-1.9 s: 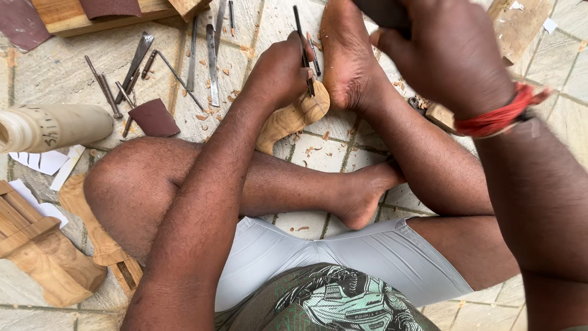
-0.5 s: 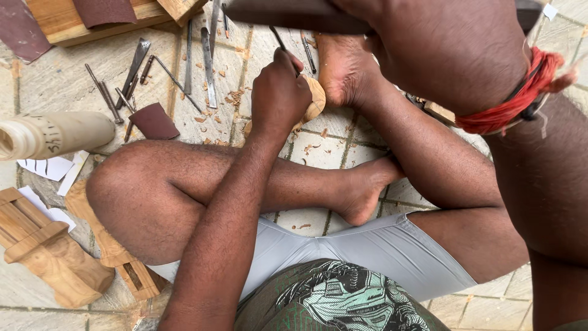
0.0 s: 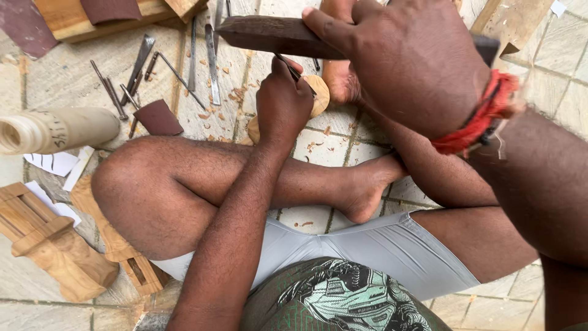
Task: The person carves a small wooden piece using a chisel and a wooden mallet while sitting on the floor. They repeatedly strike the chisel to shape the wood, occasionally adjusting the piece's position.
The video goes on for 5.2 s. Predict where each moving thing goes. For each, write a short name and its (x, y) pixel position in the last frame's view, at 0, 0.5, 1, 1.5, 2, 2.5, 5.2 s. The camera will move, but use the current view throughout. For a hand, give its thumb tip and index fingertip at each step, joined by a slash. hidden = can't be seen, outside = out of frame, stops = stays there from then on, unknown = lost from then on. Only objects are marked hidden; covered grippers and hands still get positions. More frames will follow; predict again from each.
thin dark metal chisel: (294, 73) (293, 62) (308, 48) (322, 54) (309, 61) (271, 106) (315, 58)
long dark wooden mallet: (340, 39) (365, 34) (389, 30) (414, 58) (419, 71) (420, 87) hidden
left hand: (296, 78)/(291, 68) (304, 78)/(299, 67) (309, 76)/(309, 66) (314, 76)/(315, 62) (311, 82)/(313, 71) (286, 98)/(280, 96) (309, 80)/(313, 62)

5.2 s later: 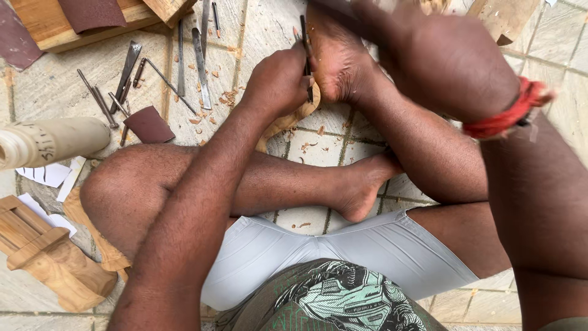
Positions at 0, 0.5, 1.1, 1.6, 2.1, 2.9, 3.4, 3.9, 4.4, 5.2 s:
thin dark metal chisel: (307, 58) (310, 60) (263, 77) (219, 50) (209, 42) (238, 76) (216, 48) (258, 47) (275, 58) (278, 60)
long dark wooden mallet: hidden (417, 27) (441, 122) (478, 141) (511, 142) (527, 144) (439, 120) (405, 93) (402, 89) (394, 85)
small wooden leg with rounded scored end: (287, 121) (287, 121) (272, 130) (265, 126) (302, 103) stops
left hand: (302, 80)/(305, 62) (308, 83)/(306, 63) (276, 106)/(256, 78) (258, 83)/(218, 66) (247, 94)/(211, 61) (263, 77)/(241, 78) (215, 42)/(225, 28) (262, 64)/(267, 56) (272, 73)/(277, 66) (273, 73)/(281, 67)

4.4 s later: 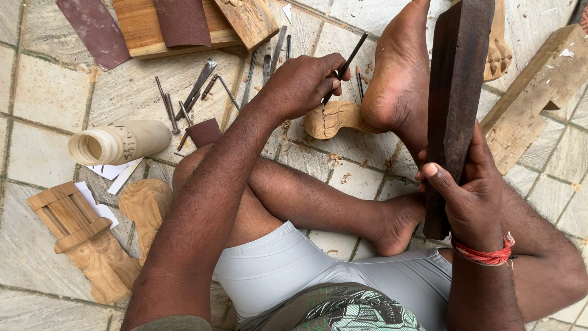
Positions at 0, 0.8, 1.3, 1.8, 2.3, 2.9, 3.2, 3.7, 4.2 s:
thin dark metal chisel: (345, 69) (347, 70) (353, 77) (344, 64) (333, 64) (340, 65) (340, 68) (338, 61) (338, 60)
long dark wooden mallet: (455, 115) (452, 110) (452, 91) (430, 76) (425, 61) (430, 47) (415, 61) (441, 61) (455, 58)
left hand: (338, 81)/(344, 76) (340, 81)/(347, 77) (344, 87)/(350, 86) (337, 77)/(341, 74) (326, 82)/(335, 81) (327, 86)/(334, 85) (329, 84)/(337, 79) (327, 75)/(336, 72) (331, 73)/(337, 70)
right hand: (429, 167)/(464, 113) (426, 161)/(464, 104) (423, 129)/(465, 75) (429, 116)/(457, 49) (419, 107)/(443, 38) (414, 97)/(447, 26) (408, 101)/(435, 33) (414, 85)/(455, 10) (423, 70)/(444, 24)

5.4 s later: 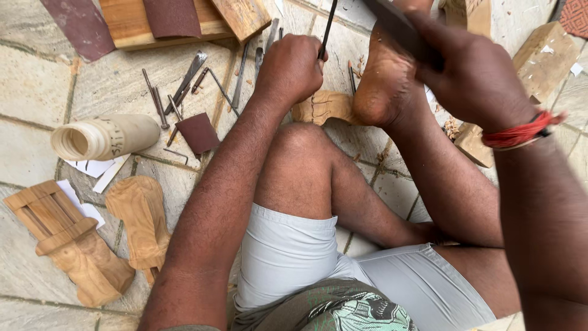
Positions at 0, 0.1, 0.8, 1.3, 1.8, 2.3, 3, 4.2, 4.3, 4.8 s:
thin dark metal chisel: (323, 46) (323, 44) (312, 45) (308, 44) (311, 48) (321, 50) (332, 57) (343, 61) stops
long dark wooden mallet: (413, 41) (419, 37) (402, 15) (394, 18) (389, 26) (403, 44) (422, 72) (558, 268) (539, 264) (526, 258)
small wooden leg with rounded scored end: (342, 106) (342, 106) (342, 106) (342, 106) (342, 106) (342, 106) (342, 106) (391, 96) (388, 97) (401, 96)
left hand: (316, 61)/(315, 61) (314, 62)/(313, 62) (312, 62)/(311, 56) (315, 63)/(311, 59) (313, 62)/(314, 59) (320, 64)/(319, 64) (321, 66)/(325, 65) (324, 86)/(327, 59) (322, 76)/(329, 59) (326, 83)/(326, 62)
right hand: (416, 68)/(419, 9) (419, 65)/(420, 10) (393, 45)/outside (406, 43)/outside (410, 56)/(406, 7) (403, 81)/(411, 8) (415, 115)/(442, 49) (525, 303)/(551, 254) (514, 296)/(535, 249) (501, 287)/(518, 244)

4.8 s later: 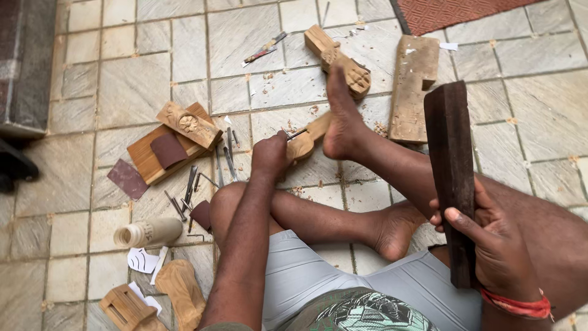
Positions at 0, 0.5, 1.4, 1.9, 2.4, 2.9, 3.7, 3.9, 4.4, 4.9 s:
thin dark metal chisel: (289, 137) (265, 150) (294, 159) (296, 158) (298, 158) (299, 158) (293, 162) (293, 163) (293, 168) (287, 170)
long dark wooden mallet: (454, 182) (438, 171) (402, 175) (362, 160) (349, 144) (332, 131) (310, 140) (318, 124) (299, 139) (293, 132)
small wooden leg with rounded scored end: (311, 134) (295, 164) stops
left hand: (289, 154)/(280, 143) (274, 143)/(273, 144) (299, 163)/(299, 166) (299, 167)/(300, 161) (300, 165)/(299, 161) (301, 166)/(299, 163) (296, 167)/(295, 165) (296, 170)/(293, 167) (293, 174)/(291, 169) (292, 175)/(288, 173)
right hand: (448, 213)/(449, 176) (434, 209)/(433, 171) (404, 206)/(406, 173) (366, 195)/(366, 158) (348, 175)/(349, 143) (334, 151)/(327, 119) (330, 152)/(314, 121) (315, 145)/(305, 113) (302, 150)/(299, 124) (309, 153)/(293, 126)

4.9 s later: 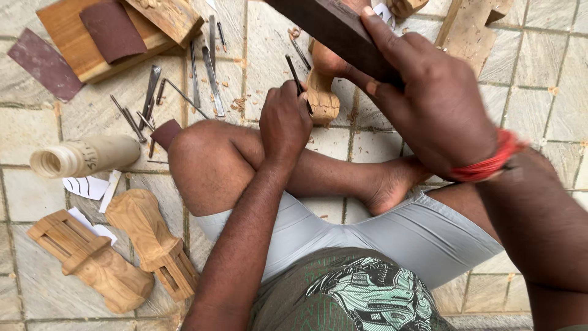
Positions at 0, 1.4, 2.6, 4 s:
thin dark metal chisel: (299, 85) (296, 6) (276, 83) (293, 112)
long dark wooden mallet: (354, 41) outside (573, 171) (511, 89)
small wooden leg with rounded scored end: (321, 85) (321, 85) (303, 114) (280, 108)
left hand: (305, 95)/(299, 91) (277, 20)/(296, 21) (295, 103)/(289, 98) (299, 103)/(296, 90)
right hand: (369, 88)/(359, 32) outside (548, 208)/(551, 177) (490, 145)/(501, 101)

